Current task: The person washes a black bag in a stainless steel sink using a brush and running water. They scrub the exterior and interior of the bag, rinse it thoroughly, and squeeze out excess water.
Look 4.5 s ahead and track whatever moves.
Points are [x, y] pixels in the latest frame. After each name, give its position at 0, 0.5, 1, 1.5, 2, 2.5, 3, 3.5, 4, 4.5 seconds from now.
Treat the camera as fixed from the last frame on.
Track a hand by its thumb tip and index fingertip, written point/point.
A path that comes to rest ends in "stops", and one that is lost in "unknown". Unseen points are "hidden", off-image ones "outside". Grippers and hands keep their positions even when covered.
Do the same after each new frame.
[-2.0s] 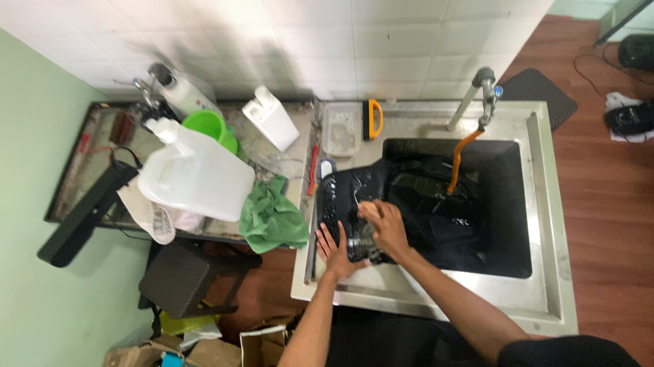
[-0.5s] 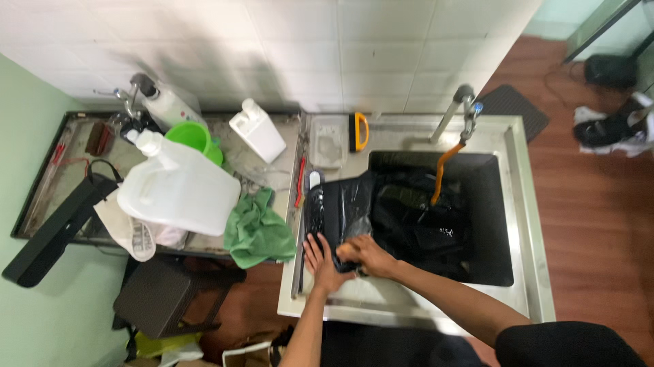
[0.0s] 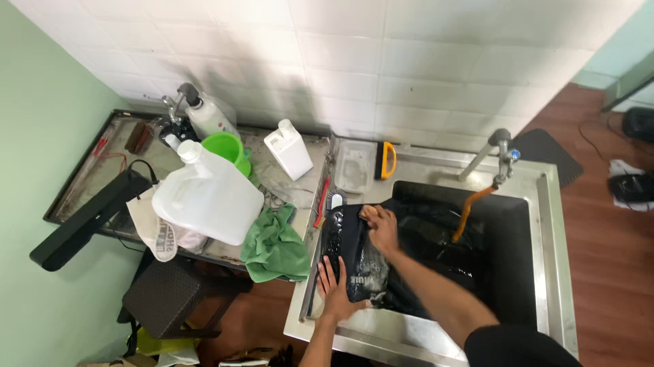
black backpack: [399, 255] [401, 252] [406, 249] [399, 253] [404, 253] [404, 256] [406, 248] [399, 252] [406, 248] [437, 252]
small wooden scrub brush: [369, 213] [356, 210] [361, 275] [361, 267] [347, 225] [395, 218] [399, 250] [400, 242] [393, 251] hidden
left hand: [373, 299]/[340, 255] [373, 297]/[340, 255] [374, 299]/[332, 257] [369, 296]/[338, 263] [342, 273]/[322, 257] [328, 258]/[322, 252] [325, 258]/[320, 254] [324, 263]/[317, 257] [341, 271]/[336, 261] [462, 296]/[458, 290]
right hand: [371, 228]/[359, 209] [354, 216]/[347, 212] [372, 287]/[351, 274] [368, 276]/[352, 265] [347, 228]/[338, 227] [399, 230]/[392, 209] [394, 258]/[388, 252] [402, 249]/[397, 243] [392, 261]/[399, 242] [435, 301]/[443, 287]

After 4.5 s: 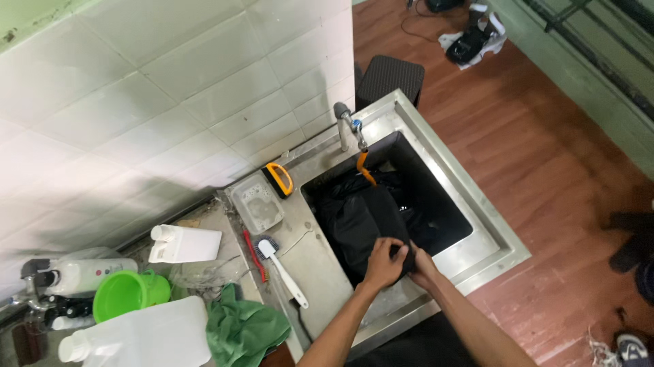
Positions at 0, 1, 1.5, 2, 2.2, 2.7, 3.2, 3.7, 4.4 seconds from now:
black backpack: [370, 224] [420, 200] [404, 198] [409, 208] [409, 215] [413, 230] [409, 225] [388, 226] [396, 218]
small wooden scrub brush: hidden hidden hidden hidden hidden [531, 279] [495, 244] [385, 275] [375, 274]
left hand: [405, 250]/[401, 246] [383, 232]/[382, 232] [386, 215]/[368, 223] [336, 162]/[327, 152] [366, 158]/[361, 148] [436, 270]/[436, 250] [405, 256]/[411, 247] [349, 252]/[344, 247] [358, 237]/[356, 235]
right hand: [397, 259]/[394, 242] [475, 199]/[457, 195] [429, 210]/[415, 204] [482, 227]/[473, 215] [477, 247]/[475, 234] [513, 275]/[527, 276] [490, 240]/[502, 232] [378, 264]/[386, 252] [368, 269]/[374, 252]

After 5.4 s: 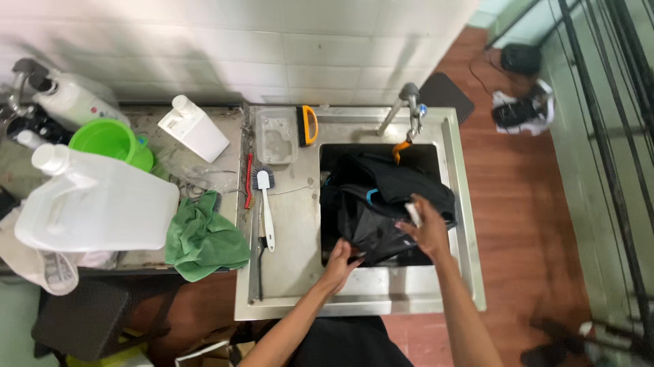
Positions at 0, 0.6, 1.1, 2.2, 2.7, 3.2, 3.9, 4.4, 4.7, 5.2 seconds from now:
black backpack: [386, 206] [386, 223] [383, 233] [366, 219] [364, 217] [365, 215] [372, 215] stops
small wooden scrub brush: [414, 214] [400, 265] [384, 225] [359, 192] [275, 137] [320, 155] [358, 222] [360, 208] [360, 198] [340, 222]
left hand: [347, 240]/[351, 231] [382, 206]/[358, 198] [374, 248]/[356, 247] [354, 250]/[347, 235] [359, 264]/[357, 253] [361, 269]/[354, 256] [359, 266]/[355, 256] stops
right hand: [398, 226]/[412, 196] [396, 275]/[396, 257] [382, 226]/[383, 212] [362, 180]/[355, 180] [270, 142]/[275, 123] [314, 150]/[318, 137] [361, 232]/[351, 220] [362, 212]/[358, 209] [357, 205]/[354, 199] [347, 221]/[349, 222]

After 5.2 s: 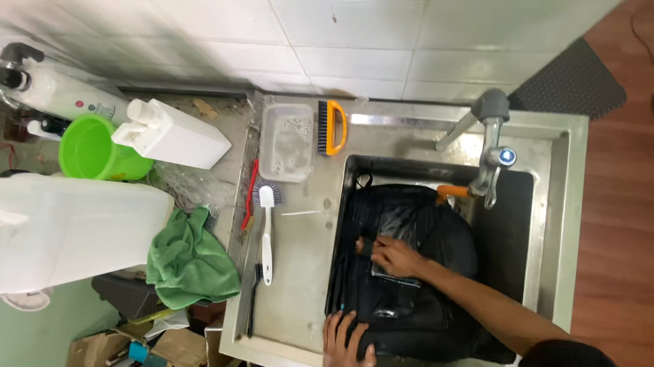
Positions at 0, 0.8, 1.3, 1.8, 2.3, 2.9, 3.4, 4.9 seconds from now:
small wooden scrub brush: [368, 247] [384, 201] [378, 229] [384, 297] [372, 260] [386, 305] [422, 304] [416, 185]
right hand: [377, 248]/[381, 248] [387, 217]/[387, 216] [383, 243]/[375, 240] [396, 301]/[374, 290] [382, 273]/[362, 269] [406, 329]/[393, 318] [436, 314]/[412, 300] [410, 199]/[410, 191]

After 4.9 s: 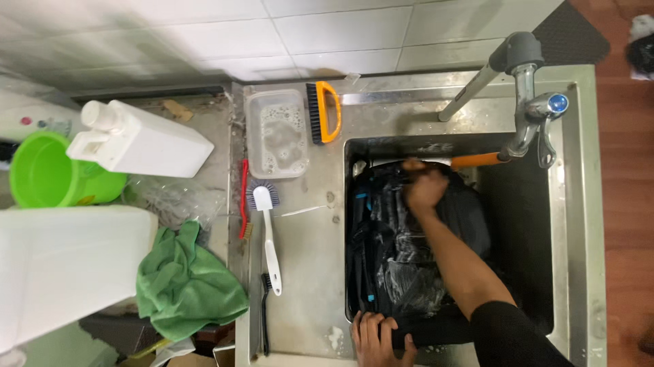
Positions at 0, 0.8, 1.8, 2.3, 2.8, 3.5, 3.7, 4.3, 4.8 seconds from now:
small wooden scrub brush: [415, 168] [383, 171] [371, 189] [385, 201] [452, 193] [466, 200] [453, 240] [453, 219] [420, 215]
orange faucet hose: [470, 161] [470, 161] [470, 161] [470, 161] [470, 161] [470, 161] [470, 161] [470, 161] [452, 163]
left hand: [405, 329]/[395, 330] [408, 330]/[397, 332] [406, 330]/[397, 328] [406, 331]/[395, 327] [407, 331]/[395, 326] [408, 326]/[396, 321] [405, 325]/[395, 323] [404, 309]/[396, 310] [442, 168]/[440, 169]
right hand: [411, 183]/[409, 175] [394, 184]/[394, 169] [380, 198]/[362, 183] [401, 199]/[394, 194] [454, 206]/[449, 193] [473, 219]/[461, 191] [472, 253]/[442, 230] [459, 218]/[458, 208] [427, 202]/[418, 207]

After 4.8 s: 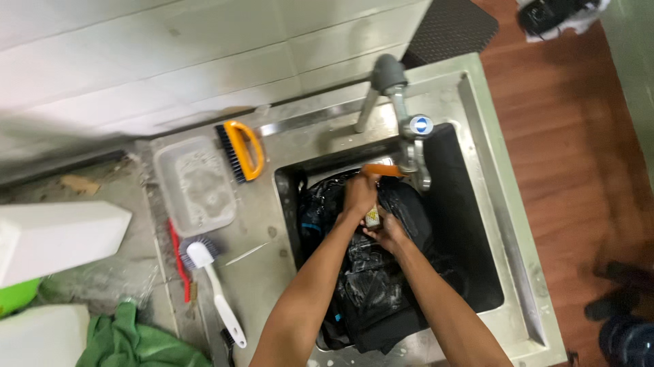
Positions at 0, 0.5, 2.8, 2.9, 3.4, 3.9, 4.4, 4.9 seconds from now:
black backpack: [373, 260] [373, 260] [373, 250] [375, 245] [373, 245] [375, 247] [370, 246] [366, 247]
small wooden scrub brush: [373, 216] [365, 216] [282, 216] [337, 242] [383, 206] [426, 230] [424, 227] [373, 216]
orange faucet hose: [378, 170] [345, 187] [380, 173] stops
left hand: [376, 172]/[376, 172] [355, 204]/[344, 197] [345, 313]/[353, 318] [374, 321]/[372, 310] [384, 328]/[374, 323] [382, 323]/[372, 326] [380, 322]/[371, 329] [383, 320]/[370, 321]
right hand: [375, 203]/[369, 208] [370, 209]/[363, 217] [271, 214]/[269, 187] [333, 242]/[325, 224] [381, 219]/[375, 199] [416, 230]/[419, 209] [420, 224]/[428, 211] [369, 218]/[365, 201]

